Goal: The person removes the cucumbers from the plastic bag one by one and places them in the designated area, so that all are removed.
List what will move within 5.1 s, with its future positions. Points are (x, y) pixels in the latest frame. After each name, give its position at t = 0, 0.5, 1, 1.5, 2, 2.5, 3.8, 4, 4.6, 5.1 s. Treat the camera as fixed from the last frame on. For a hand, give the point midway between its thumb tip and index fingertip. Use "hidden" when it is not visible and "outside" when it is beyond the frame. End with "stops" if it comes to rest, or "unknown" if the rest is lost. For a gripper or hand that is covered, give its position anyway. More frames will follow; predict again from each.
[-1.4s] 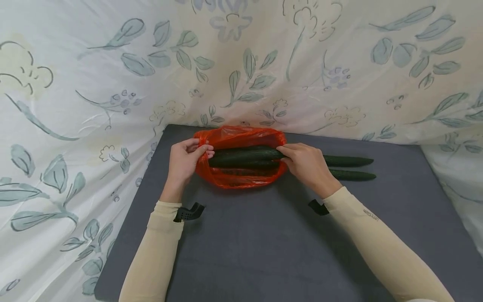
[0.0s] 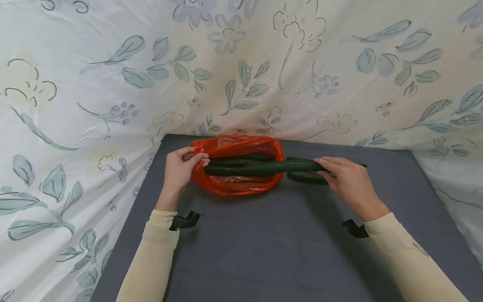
green cucumber: (279, 167) (299, 170) (312, 179) (318, 187) (323, 189) (325, 192) (327, 196) stops
right hand: (320, 169) (333, 173) (342, 178) (357, 187) (363, 193) (362, 195) (357, 200) stops

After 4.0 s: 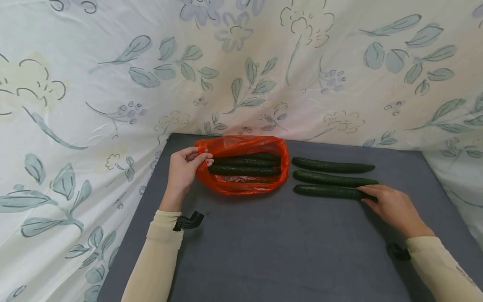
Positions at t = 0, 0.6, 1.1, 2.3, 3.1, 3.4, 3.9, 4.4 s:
right hand: (364, 197) (362, 197) (362, 195) (323, 163) (291, 155) (279, 154) (268, 157) (260, 162)

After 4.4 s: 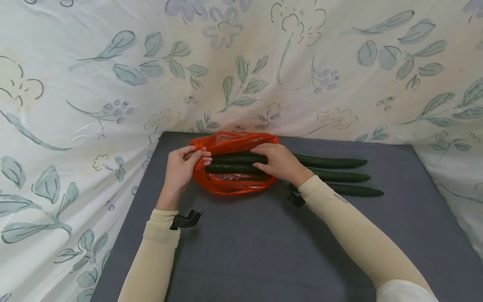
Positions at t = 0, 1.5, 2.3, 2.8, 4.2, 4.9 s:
green cucumber: (239, 169) (238, 169) (238, 169) (238, 168) (234, 160) (237, 160)
right hand: (253, 160) (252, 171) (254, 171) (253, 168) (245, 160) (255, 159)

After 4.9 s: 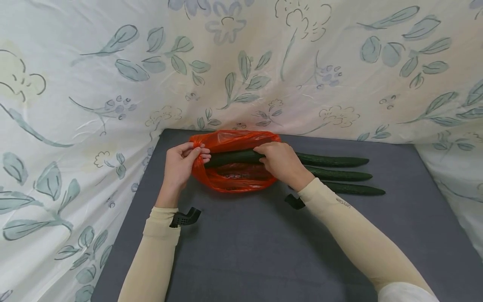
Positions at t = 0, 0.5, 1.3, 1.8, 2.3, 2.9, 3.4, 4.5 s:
green cucumber: (240, 157) (243, 155) (257, 155) (271, 156) (282, 157) (305, 161) (318, 168) (340, 183)
right hand: (258, 156) (269, 155) (288, 156) (300, 158) (314, 159) (337, 164) (351, 171) (374, 188)

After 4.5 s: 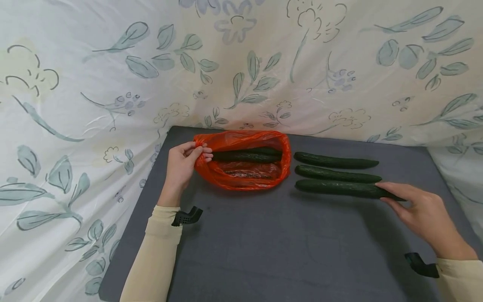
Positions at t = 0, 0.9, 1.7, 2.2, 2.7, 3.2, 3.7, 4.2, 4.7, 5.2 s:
green cucumber: (349, 189) (343, 202) (344, 202) (344, 202) (371, 209) stops
right hand: (384, 195) (378, 206) (373, 208) (375, 207) (366, 197) (324, 177) (292, 160) (277, 154) (265, 151) (259, 152)

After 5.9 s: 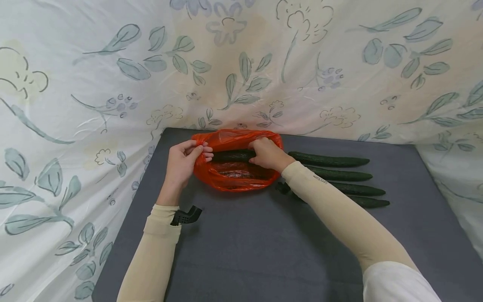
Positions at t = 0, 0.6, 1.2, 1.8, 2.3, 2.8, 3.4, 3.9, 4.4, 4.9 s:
green cucumber: (241, 156) (241, 156) (240, 162) (240, 160) (239, 158) (238, 157) (239, 157) (241, 156) (249, 155) (264, 155)
right hand: (249, 156) (252, 159) (252, 163) (250, 161) (248, 161) (246, 161) (249, 161) (262, 159) (279, 158) (292, 160)

